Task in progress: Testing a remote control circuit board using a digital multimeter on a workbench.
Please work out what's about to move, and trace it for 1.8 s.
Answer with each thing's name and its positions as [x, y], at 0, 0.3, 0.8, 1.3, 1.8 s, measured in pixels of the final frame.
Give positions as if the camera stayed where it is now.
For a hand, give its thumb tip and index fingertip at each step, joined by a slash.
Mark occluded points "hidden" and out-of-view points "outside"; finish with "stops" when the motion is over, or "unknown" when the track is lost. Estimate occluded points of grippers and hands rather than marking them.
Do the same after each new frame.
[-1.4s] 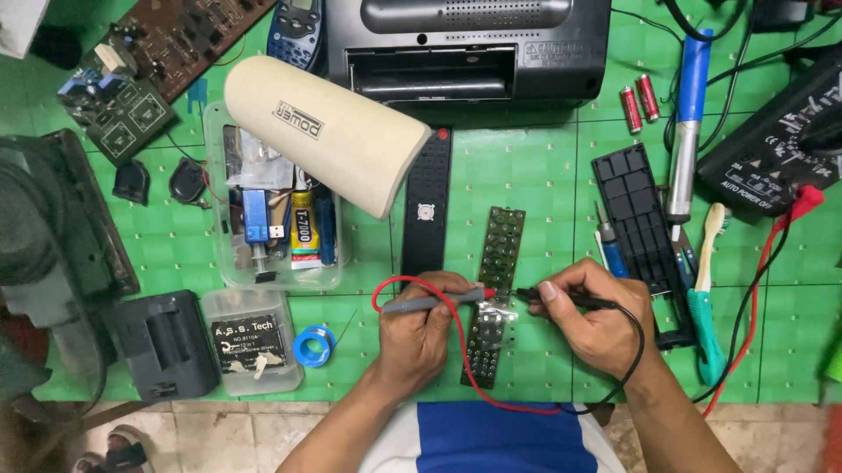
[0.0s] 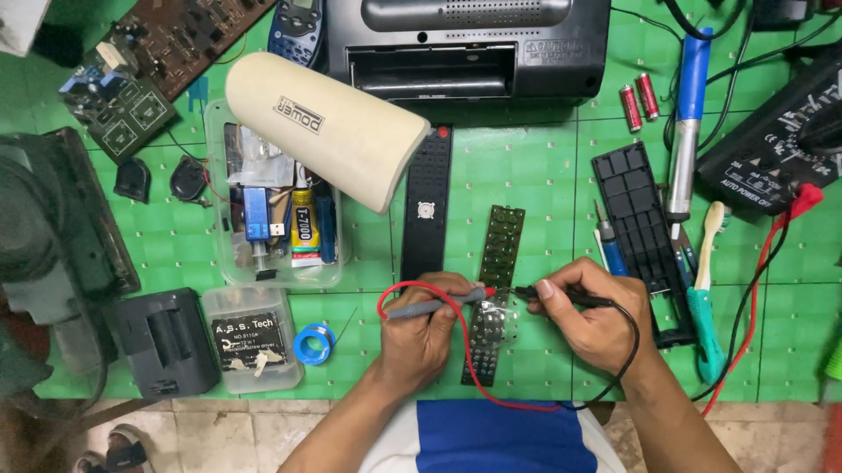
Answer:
grey multimeter probe with red tip and lead: [441, 304] [425, 300] stops
black multimeter probe: [560, 297] [556, 290] [546, 287] stops
left hand: [455, 300]/[466, 294] [434, 303]/[452, 289] stops
right hand: [537, 280]/[541, 294] [540, 275]/[541, 287] [530, 269]/[530, 280] stops

